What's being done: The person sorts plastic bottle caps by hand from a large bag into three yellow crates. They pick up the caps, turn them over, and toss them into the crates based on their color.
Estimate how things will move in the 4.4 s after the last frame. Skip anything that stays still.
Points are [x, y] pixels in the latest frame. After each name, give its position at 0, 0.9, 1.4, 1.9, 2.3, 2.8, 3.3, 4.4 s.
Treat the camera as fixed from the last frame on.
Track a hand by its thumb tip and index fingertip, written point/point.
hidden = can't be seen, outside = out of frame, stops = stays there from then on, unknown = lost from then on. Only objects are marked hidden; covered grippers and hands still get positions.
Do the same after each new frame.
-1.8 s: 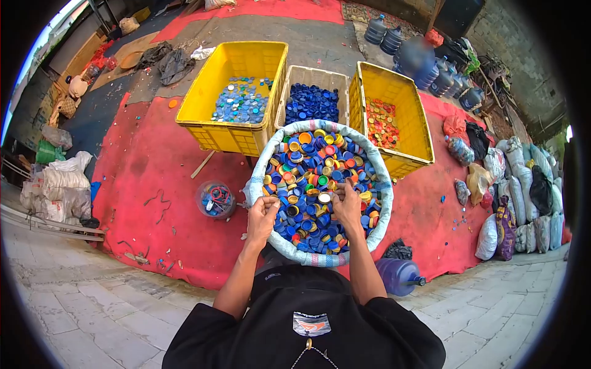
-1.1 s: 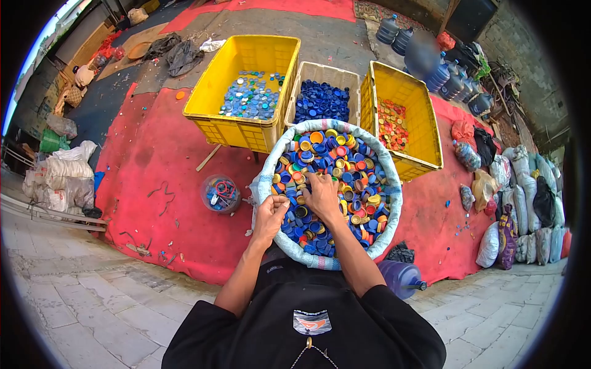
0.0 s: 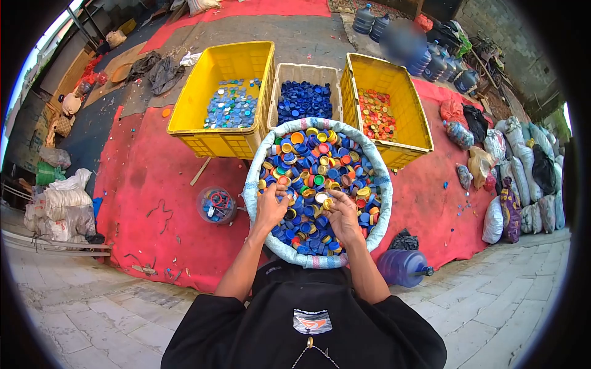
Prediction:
gold and yellow bottle caps: [329, 203] [342, 226] [316, 214] [310, 200] [293, 214] [294, 218] [289, 219] [297, 220]
left hand: [290, 196]/[284, 190] [289, 189]/[284, 180] [327, 213]/[319, 206] [302, 198]/[302, 194] [292, 197]/[294, 201] [293, 201]/[300, 198] [283, 199]/[296, 200] [296, 203]/[305, 204]
right hand: [332, 202]/[330, 191] [346, 223]/[343, 212] [321, 222]/[331, 204] [325, 222]/[332, 204] [331, 220]/[337, 208] [357, 182]/[359, 174] [350, 171]/[360, 169] [352, 170]/[355, 170]

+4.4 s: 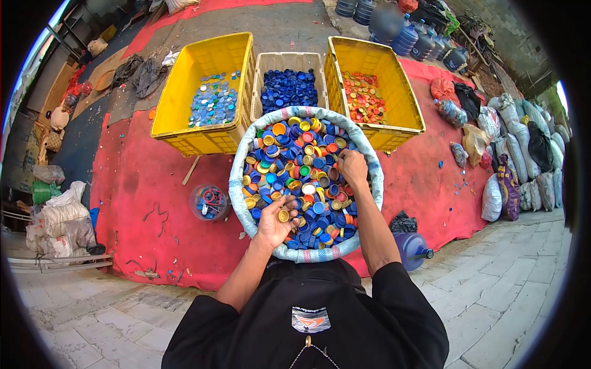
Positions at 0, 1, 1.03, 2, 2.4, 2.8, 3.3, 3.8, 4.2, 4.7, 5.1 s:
gold and yellow bottle caps: [284, 215] [311, 196] [311, 196] [283, 199] [292, 190] [345, 183] hidden hidden hidden hidden hidden
gold bottle caps: hidden hidden hidden [309, 162] [355, 180] [375, 197] hidden hidden hidden hidden hidden
dark blue bottle caps: hidden hidden hidden hidden hidden hidden hidden hidden hidden [342, 218] [361, 230]
left hand: [281, 197]/[290, 198] [315, 178]/[320, 179] [313, 178]/[319, 179] [275, 190]/[292, 184] [286, 181]/[299, 174] [338, 170]/[350, 170] [349, 73]/[349, 87] [294, 183]/[293, 179] [278, 206]/[275, 201] [303, 222]/[298, 210] [316, 222]/[306, 204]
right hand: [338, 158]/[342, 157] [328, 195]/[331, 187] [329, 194]/[332, 186] [319, 176]/[315, 167] [358, 164]/[350, 156] [389, 196]/[379, 186] [410, 125]/[403, 123] [349, 195]/[351, 182] [326, 222]/[330, 204] [326, 220]/[338, 204] [379, 225]/[371, 219]

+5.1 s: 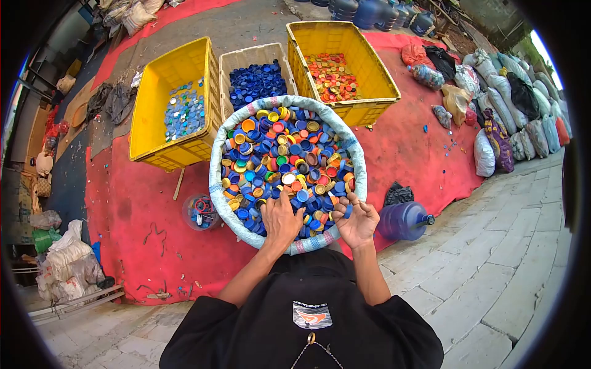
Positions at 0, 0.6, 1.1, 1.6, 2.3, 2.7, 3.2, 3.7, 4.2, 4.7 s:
dark blue bottle caps: [347, 210] [334, 205] [314, 208] [316, 205] [343, 203] [341, 210] [324, 200] [262, 66] hidden hidden
dark blue bottle caps: hidden [281, 205] [260, 219] [266, 211] hidden hidden [279, 199] hidden hidden hidden
left hand: [301, 210]/[288, 195] [296, 202]/[283, 190] [258, 207]/[259, 204] [281, 204]/[277, 202] [295, 207]/[299, 195] [293, 206]/[296, 197] [279, 198]/[283, 184] [206, 74]/[230, 80] [213, 179]/[214, 172] [235, 191]/[231, 187]
right hand: [365, 202]/[355, 197] [321, 206]/[326, 198] [310, 216]/[303, 195] [315, 211]/[318, 198] [353, 191]/[337, 186] [347, 194]/[334, 193] [329, 184]/[315, 182] [292, 75]/[286, 72] [322, 193]/[324, 175] [314, 195]/[315, 176]

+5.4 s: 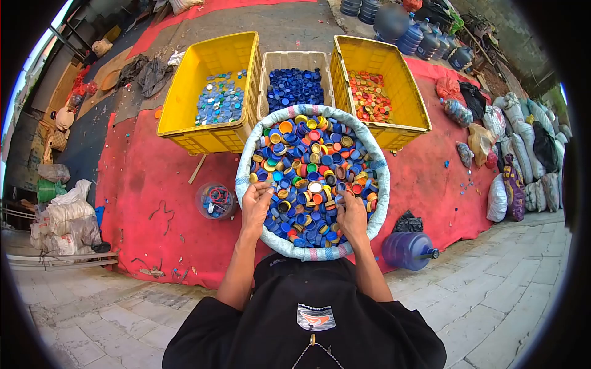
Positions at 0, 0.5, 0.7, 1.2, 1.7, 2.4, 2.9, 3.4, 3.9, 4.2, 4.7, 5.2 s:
light blue bottle caps: [340, 199] [340, 198] [340, 197] [350, 207] [348, 215] [362, 169] [355, 168] [347, 166] [330, 222] [327, 221] [315, 216] [268, 196]
teal and light blue bottle caps: [278, 176] [278, 176] [278, 176] hidden hidden [266, 189] [252, 210] hidden hidden hidden [258, 208] [234, 196]
left hand: [273, 189]/[269, 186] [275, 189]/[270, 179] [274, 188]/[270, 178] [275, 183]/[275, 171] [277, 178]/[276, 169] [252, 175]/[263, 179] [251, 191]/[252, 192] [274, 217]/[267, 203] [276, 218]/[268, 195] [279, 215]/[268, 194] [250, 193]/[264, 193] [222, 185]/[234, 180]
right hand: [341, 206]/[341, 194] [342, 205]/[342, 190] [340, 204]/[341, 189] [361, 201]/[352, 189] [360, 208]/[351, 203] [357, 169]/[364, 160] [353, 159]/[356, 146] [343, 162]/[354, 151] [341, 212]/[322, 201] [334, 212]/[319, 204] [322, 206]/[309, 196] [274, 193]/[265, 180]

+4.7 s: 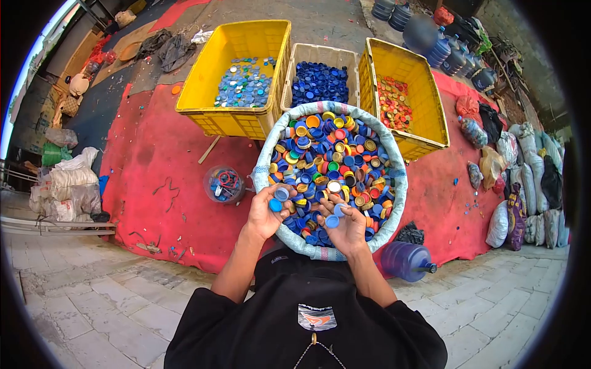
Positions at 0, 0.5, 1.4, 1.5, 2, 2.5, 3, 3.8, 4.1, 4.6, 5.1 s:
light blue bottle caps: [335, 216] [294, 190] hidden hidden hidden hidden hidden hidden hidden hidden hidden
teal and light blue bottle caps: [278, 200] [254, 184] hidden hidden hidden hidden hidden hidden hidden hidden hidden
navy bottle caps: hidden hidden hidden hidden hidden hidden hidden [373, 211] [372, 209] [364, 152] [370, 154]
navy bottle caps: hidden hidden hidden hidden hidden hidden hidden hidden [302, 188] [286, 196] hidden
left hand: [272, 184]/[286, 186] [243, 172]/[256, 168] [263, 159]/[263, 157] [276, 174]/[274, 169] [288, 205]/[284, 198] [294, 207]/[289, 197] [304, 202]/[299, 189] [312, 201]/[314, 181] [316, 193]/[313, 179] [280, 181]/[286, 183] [306, 183]/[304, 184]
right hand: [344, 207]/[331, 195] [298, 187]/[288, 173] [358, 177]/[362, 163] [353, 194]/[359, 179] [337, 210]/[338, 192] [327, 205]/[320, 184] [322, 204]/[320, 187] [385, 204]/[380, 198] [373, 193]/[370, 194] [366, 158]/[365, 146] [369, 157]/[371, 147]

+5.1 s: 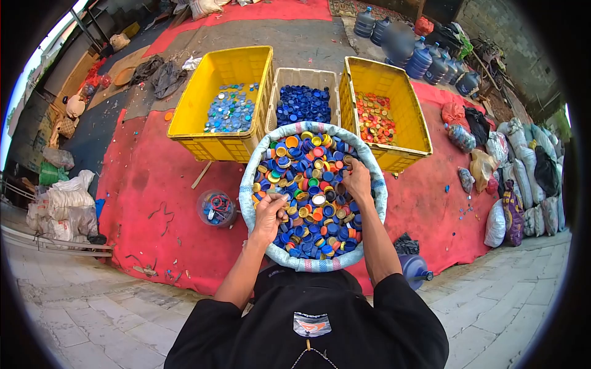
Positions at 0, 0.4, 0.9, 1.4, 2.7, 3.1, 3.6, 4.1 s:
navy bottle caps: [347, 168] [367, 207] [353, 235] [332, 214] hidden hidden hidden hidden
handful of mixed bottle caps: hidden hidden hidden hidden [307, 167] [305, 162] [302, 156] [308, 171]
left hand: [285, 198]/[283, 199] [332, 181]/[321, 170] [335, 174]/[336, 177] [297, 212]/[303, 192] [306, 176]/[297, 162] [291, 162]/[285, 157] [298, 155]/[285, 149] [308, 178]/[303, 164]
right hand: [347, 170]/[348, 161] [373, 204]/[363, 193] [355, 244]/[352, 218] [331, 229]/[328, 202] [309, 172]/[314, 164] [334, 160]/[337, 152] [303, 154]/[314, 147] [312, 175]/[311, 165]

